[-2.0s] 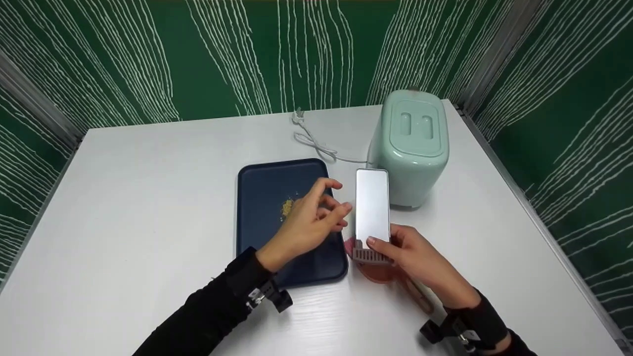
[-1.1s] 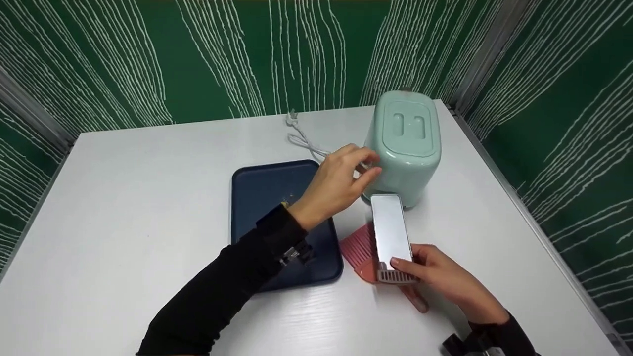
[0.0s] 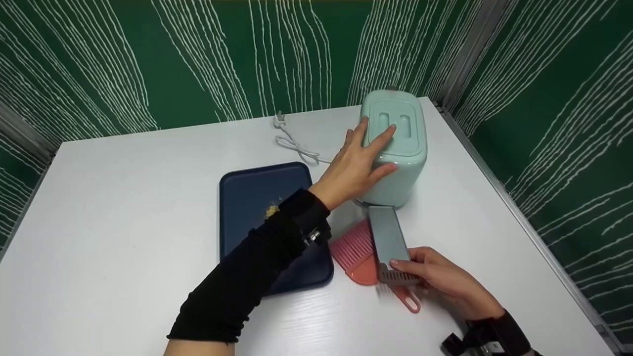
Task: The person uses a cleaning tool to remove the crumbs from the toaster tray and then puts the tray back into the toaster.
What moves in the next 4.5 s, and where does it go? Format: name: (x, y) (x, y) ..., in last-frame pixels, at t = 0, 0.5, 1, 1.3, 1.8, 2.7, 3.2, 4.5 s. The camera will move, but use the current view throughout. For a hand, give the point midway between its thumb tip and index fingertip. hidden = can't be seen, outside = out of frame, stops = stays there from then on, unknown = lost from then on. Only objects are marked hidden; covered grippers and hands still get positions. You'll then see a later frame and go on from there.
metal crumb tray with gray handle: (390, 244) (388, 240) (387, 235) (384, 233) (381, 230) (382, 228) (381, 226) (379, 222)
right hand: (402, 265) (401, 259) (399, 251) (396, 248) (391, 244) (399, 236) stops

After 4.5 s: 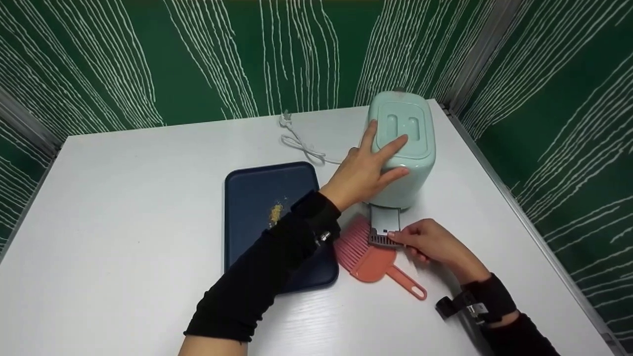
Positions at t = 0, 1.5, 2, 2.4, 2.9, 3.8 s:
metal crumb tray with gray handle: (385, 224) (382, 215) (383, 216) (382, 215) stops
right hand: (409, 240) (403, 218) (402, 223) (401, 228) (403, 223) (407, 221)

